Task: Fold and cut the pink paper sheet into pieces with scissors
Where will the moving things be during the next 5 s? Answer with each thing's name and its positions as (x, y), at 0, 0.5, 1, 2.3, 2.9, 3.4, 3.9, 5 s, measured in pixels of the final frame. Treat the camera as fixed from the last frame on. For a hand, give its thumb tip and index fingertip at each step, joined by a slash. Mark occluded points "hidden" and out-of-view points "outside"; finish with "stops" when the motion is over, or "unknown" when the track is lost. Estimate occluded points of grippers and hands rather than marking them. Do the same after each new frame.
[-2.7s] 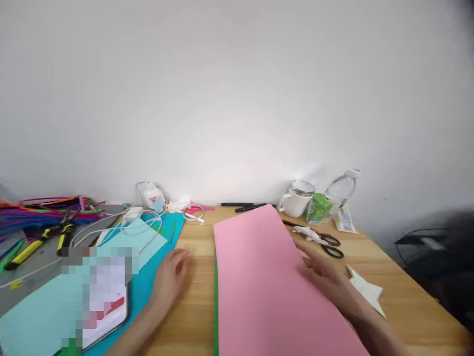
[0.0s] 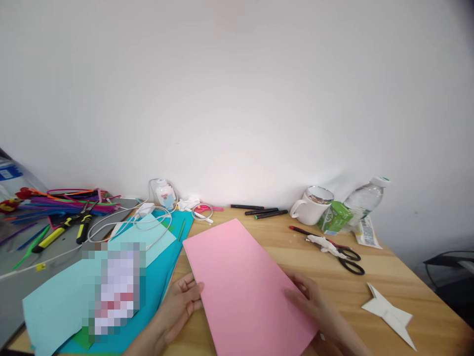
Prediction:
stack of pink and green paper: (246, 292) (255, 292) (269, 282) (278, 289) (277, 284) (278, 285) (280, 284) (275, 283)
left hand: (208, 282)/(212, 273) (210, 264)/(212, 262) (254, 260)/(247, 250) (251, 278)/(241, 283) (251, 275)/(242, 282) (254, 275)/(242, 284) (262, 278)/(250, 282) (249, 281)/(245, 277)
right hand: (284, 287)/(274, 274) (291, 284)/(274, 275) (279, 296)/(270, 277) (253, 321)/(249, 304) (262, 320)/(265, 314) (255, 294)/(252, 311) (256, 317)/(248, 298) (261, 318)/(244, 283)

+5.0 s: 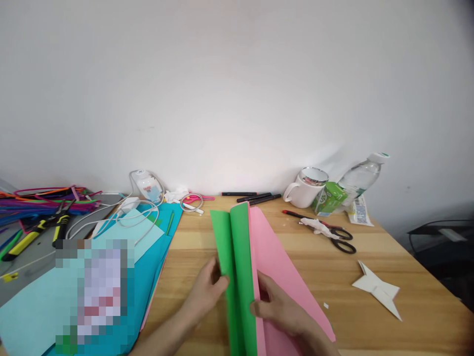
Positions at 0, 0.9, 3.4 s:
stack of pink and green paper: (265, 275) (235, 287) (250, 274)
left hand: (238, 275)/(234, 270) (208, 269)/(205, 260) (186, 289)/(183, 270)
right hand: (250, 313)/(233, 278) (285, 282)/(285, 272) (281, 282)/(281, 264)

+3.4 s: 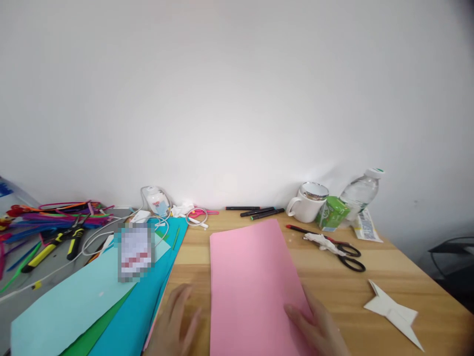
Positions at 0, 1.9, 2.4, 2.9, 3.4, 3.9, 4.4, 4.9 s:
stack of pink and green paper: (256, 292) (322, 275) (266, 287) (253, 289) (253, 277) (255, 274) (254, 273) (259, 273)
pink paper sheet: hidden hidden (266, 287) (253, 289) (253, 277) (255, 274) (254, 273) (259, 273)
left hand: (192, 304)/(189, 284) (242, 281)/(249, 261) (234, 302)/(237, 308) outside/(254, 331) (246, 330)/(250, 294) (232, 316)/(233, 285) (229, 307)/(231, 284) (231, 310)/(229, 285)
right hand: (288, 301)/(288, 282) (305, 293)/(311, 281) unknown

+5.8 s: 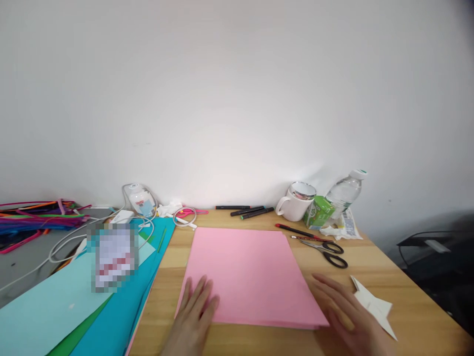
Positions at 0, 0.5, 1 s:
pink paper sheet: (250, 275) (241, 287) (241, 283)
left hand: (198, 311)/(220, 298) (207, 319)/(222, 309) (218, 338)/(229, 332)
right hand: (325, 304)/(313, 283) outside/(282, 347) (288, 330)/(286, 333)

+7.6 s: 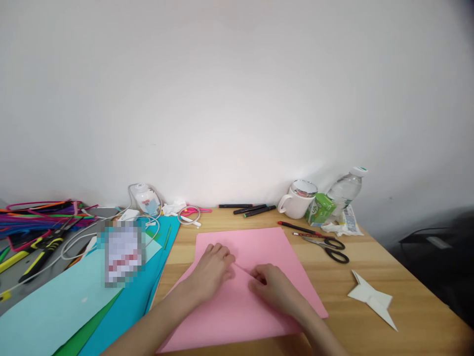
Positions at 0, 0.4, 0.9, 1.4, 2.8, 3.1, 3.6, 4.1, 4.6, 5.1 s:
pink paper sheet: (226, 307) (254, 254) (231, 266) (225, 262) (252, 262) (247, 265) (244, 261) stops
left hand: (232, 272)/(235, 268) (216, 275)/(210, 261) (226, 272)/(218, 259) (223, 268)/(207, 252) (257, 313)/(250, 282) (248, 301)/(246, 285) (239, 301)/(238, 289) (238, 302)/(236, 285) (241, 308)/(238, 288) (239, 317)/(235, 279)
right hand: (257, 284)/(256, 289) (272, 264)/(272, 270) (259, 283)/(262, 295) (257, 277)/(259, 301) (273, 260)/(269, 266) (264, 259)/(262, 265) (256, 264)/(258, 268) (256, 265)/(258, 272) (257, 265)/(258, 271) (257, 265)/(256, 265)

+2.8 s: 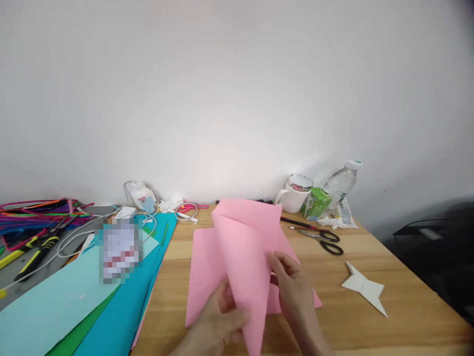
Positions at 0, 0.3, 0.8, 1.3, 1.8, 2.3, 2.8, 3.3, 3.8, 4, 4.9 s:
pink paper sheet: (247, 255) (242, 258) (239, 255) (237, 255) (237, 253) (238, 253) (243, 250) (242, 251) (242, 250) (243, 251) (247, 249)
left hand: (250, 304)/(245, 274) (243, 293)/(242, 278) (234, 293)/(234, 282) (233, 294)/(232, 278) (237, 300)/(234, 281) (234, 308)/(231, 273) (236, 317)/(231, 278) (231, 316)/(232, 279) (232, 324)/(232, 279) (233, 330)/(234, 280) (235, 331)/(234, 292)
right hand: (268, 253)/(263, 259) (259, 252)/(257, 258) (251, 257)/(253, 262) (251, 258)/(253, 265) (252, 258)/(254, 264) (253, 259)/(252, 259) (257, 256)/(258, 255) (256, 257)/(257, 256) (256, 257)/(257, 256) (257, 258)/(258, 256) (261, 256)/(262, 256)

